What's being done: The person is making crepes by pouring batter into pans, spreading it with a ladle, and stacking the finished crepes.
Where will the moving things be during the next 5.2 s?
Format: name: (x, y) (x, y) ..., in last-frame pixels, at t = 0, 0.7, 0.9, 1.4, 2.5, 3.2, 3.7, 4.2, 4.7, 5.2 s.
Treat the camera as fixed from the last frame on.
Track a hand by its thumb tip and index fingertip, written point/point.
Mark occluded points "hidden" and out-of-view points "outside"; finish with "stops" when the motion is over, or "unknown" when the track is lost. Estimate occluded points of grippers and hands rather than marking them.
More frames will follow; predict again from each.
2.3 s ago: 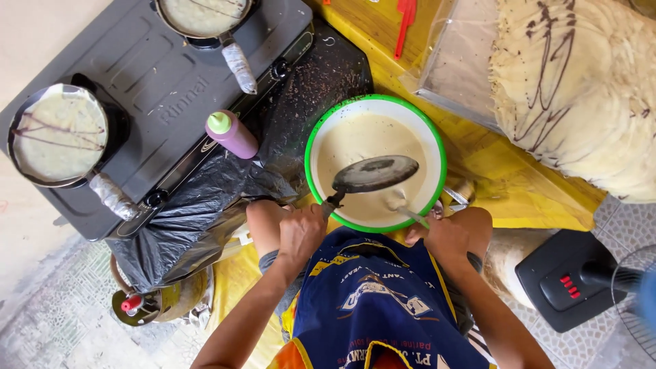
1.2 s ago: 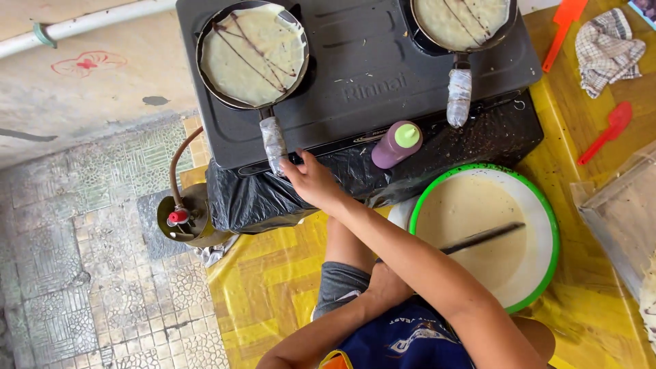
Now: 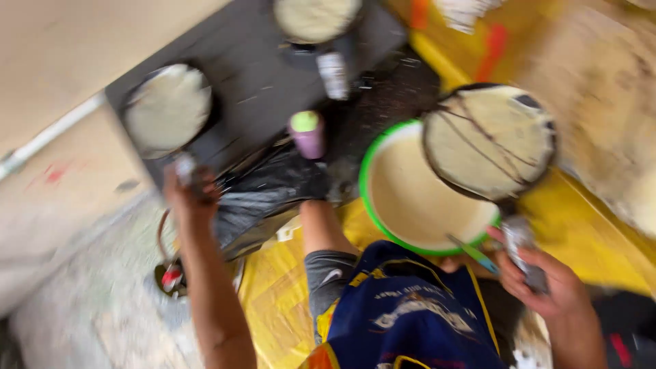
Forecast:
black frying pan with wrapped handle: (489, 141) (653, 120) outside (364, 104) (379, 98) (156, 172) (388, 181) (435, 184) (206, 145) (266, 145)
purple squeeze bottle with green cap: (306, 134) (306, 134) (306, 134) (306, 134) (306, 134) (301, 131) (440, 215) (514, 221) (345, 131) (321, 130)
left hand: (177, 163)/(193, 169) (290, 211)/(319, 224) (323, 207)/(349, 221) (422, 233)/(409, 219) (413, 206)/(404, 200) (269, 255)/(260, 254) (370, 248)/(364, 255) (404, 250)/(395, 256) (285, 241)/(276, 241) (317, 248)/(310, 250)
right hand: (520, 254)/(488, 232) outside outside (420, 202)/(390, 223) (621, 98)/(627, 93) (284, 154)/(307, 117) (417, 231)/(421, 193) (484, 226)/(507, 205) (331, 153)/(351, 117) (371, 177)/(370, 159)

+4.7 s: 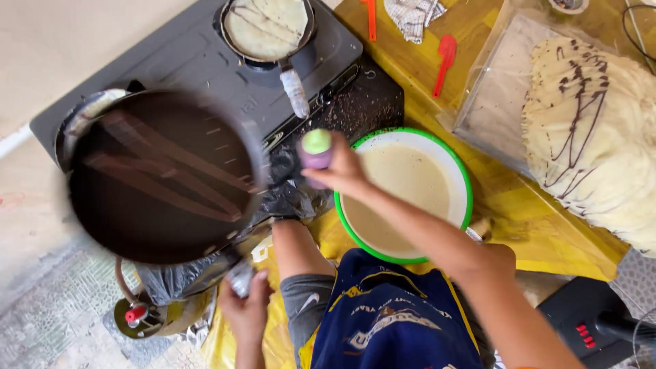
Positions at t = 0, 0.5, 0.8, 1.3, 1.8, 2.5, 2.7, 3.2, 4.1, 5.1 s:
black frying pan with wrapped handle: (166, 176) (235, 171) (372, 181) (391, 174) (396, 169) (388, 144) (413, 155) (434, 198) (405, 177) (408, 187)
metal ladle with green handle: (444, 252) (441, 248) (439, 245) (484, 214) (452, 192) (456, 183) (450, 195) (458, 192) (470, 214) (437, 249)
purple squeeze bottle with green cap: (317, 151) (293, 150) (280, 149) stops
left hand: (263, 272)/(254, 272) (298, 276)/(291, 279) (358, 255)/(345, 272) (355, 229)/(332, 230) (370, 219)/(358, 235) (380, 228)/(379, 234) (389, 216)/(390, 232) (399, 241)/(382, 250) (362, 235)/(340, 235) (357, 222)/(346, 226)
right hand: (305, 175)/(322, 136) (347, 194)/(344, 175) (448, 245)/(450, 254) (528, 238)/(530, 233) (508, 238)/(501, 216) (526, 234)/(516, 213) (515, 245)/(506, 223) (495, 238)/(498, 218) (502, 254)/(503, 241) (459, 239)/(463, 242)

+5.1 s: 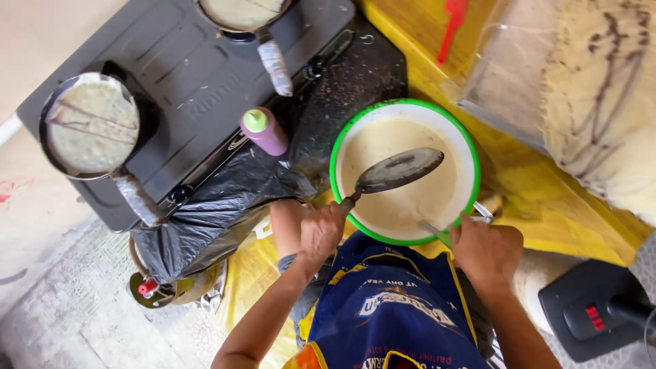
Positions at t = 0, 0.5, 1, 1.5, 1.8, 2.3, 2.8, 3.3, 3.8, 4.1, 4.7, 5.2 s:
black frying pan with wrapped handle: (400, 170) (363, 176) (285, 1) outside stops
black frying pan with wrapped handle: (243, 8) outside outside (560, 116) outside (629, 70) (194, 159) (201, 201) (390, 198) (397, 194) (160, 168) (275, 139)
metal ladle with green handle: (435, 232) (442, 236) (449, 241) stops
purple squeeze bottle with green cap: (264, 131) (264, 131) (264, 131) (264, 131) (264, 131) (264, 131) (275, 135) (287, 139) (457, 211) (483, 226) (287, 132) (274, 133)
left hand: (344, 208)/(334, 212) (352, 228)/(337, 234) (303, 81)/(306, 94) (260, 55)/(297, 60) (347, 166)/(386, 188) (394, 208)/(399, 203) (302, 258)/(293, 239) (263, 278)/(262, 289) (375, 262)/(365, 270) (380, 261)/(369, 270) (249, 265)/(249, 272) (307, 248)/(294, 260)
right hand: (454, 225)/(461, 227) (269, 52)/(275, 69) (456, 61)/(420, 42) (560, 236)/(523, 207) (615, 213)/outside (606, 190)/(654, 163) (310, 226)/(315, 219) (271, 147)/(294, 109) (425, 220)/(447, 187) (447, 236)/(475, 205) (275, 152)/(288, 114) (334, 180)/(345, 183)

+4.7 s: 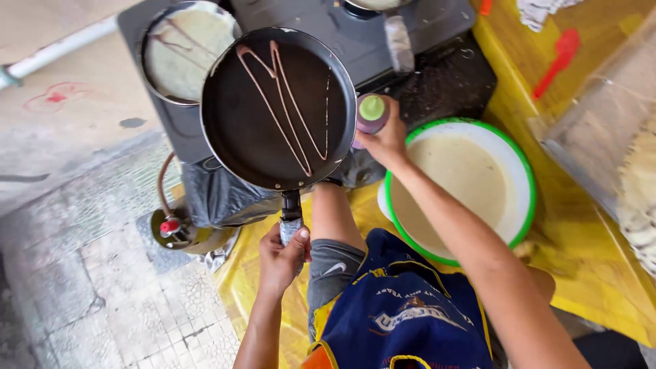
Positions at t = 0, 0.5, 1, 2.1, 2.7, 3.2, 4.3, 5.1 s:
black frying pan with wrapped handle: (279, 109) (385, 114) (534, 167) (454, 173) (461, 158) (464, 140) (512, 199) (525, 210)
metal ladle with green handle: (485, 269) (485, 269) (485, 269) (534, 249) (538, 200) (542, 195) (569, 211) (564, 209)
purple squeeze bottle with green cap: (371, 116) (360, 114) (348, 112) stops
left hand: (306, 230)/(303, 237) (365, 232)/(347, 240) (450, 260)/(437, 261) (400, 216)/(374, 216) (415, 202)/(404, 215) (425, 222)/(420, 229) (447, 256)/(438, 261) (449, 255)/(437, 260)
right hand: (354, 131)/(381, 98) (414, 174)/(421, 181) outside (569, 286)/(575, 277) (581, 265)/(583, 244) (598, 270)/(601, 248) (609, 291)/(624, 270) (607, 279)/(632, 268)

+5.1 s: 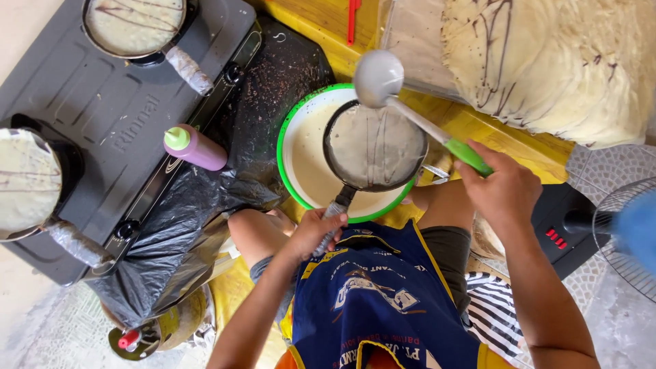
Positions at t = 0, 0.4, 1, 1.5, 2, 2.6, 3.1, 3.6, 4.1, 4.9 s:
black frying pan with wrapped handle: (23, 183) (23, 183) (23, 183) (23, 183) (23, 183) outside (175, 74) (423, 102) (508, 46) (154, 156)
black frying pan with wrapped handle: (375, 145) (352, 150) (340, 143) (343, 160) (347, 155) (307, 108) (14, 178) (23, 181) stops
metal ladle with green handle: (420, 121) (415, 137) (401, 183) (390, 201) (371, 217) (404, 208) stops
left hand: (346, 217)/(343, 226) (331, 213)/(314, 227) (294, 210)/(278, 213) (296, 211)/(290, 217) (314, 212)/(311, 215) (225, 198)/(227, 206) (75, 227)/(97, 227) (107, 274)/(156, 244) (237, 220)/(264, 222) (295, 236)/(287, 236)
right hand: (459, 163)/(472, 142) (445, 180)/(458, 163) (424, 208)/(424, 189) (400, 208)/(402, 204) (331, 221)/(327, 207) (19, 236)/(34, 243) (294, 168)/(267, 160) (459, 206)/(437, 185) (551, 128)/(556, 100) (280, 212)/(259, 226)

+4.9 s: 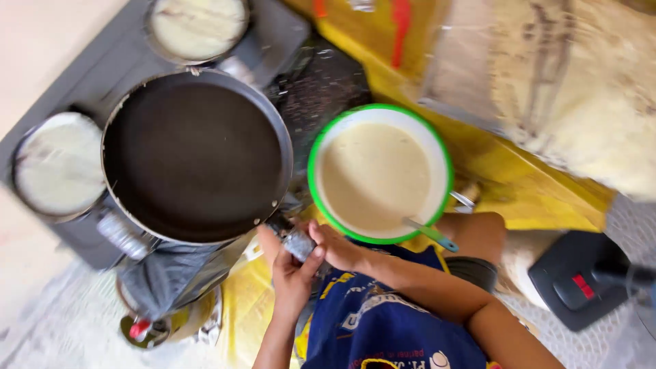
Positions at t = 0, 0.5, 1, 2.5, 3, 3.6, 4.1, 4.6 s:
black frying pan with wrapped handle: (197, 156) (167, 222) (348, 187) (312, 161) (348, 157) (362, 152) (350, 147) (397, 152)
metal ladle with green handle: (429, 233) (429, 233) (429, 233) (412, 219) (458, 183) (429, 178) (426, 154) (431, 168)
purple squeeze bottle with green cap: (239, 148) (242, 146) (391, 180) (241, 145) stops
left hand: (321, 249)/(313, 247) (234, 297)/(237, 298) (340, 259)/(339, 272) (310, 244)/(302, 269) (324, 223)/(308, 231) (341, 208)/(338, 225) (340, 221)/(348, 234) (365, 200)/(367, 222)
right hand: (309, 223)/(285, 234) (225, 158)/(242, 126) (375, 200)/(384, 160) (431, 224)/(431, 221) (492, 195)/(495, 194) (480, 206)/(474, 185) (480, 190)/(476, 171) (477, 208)/(476, 187)

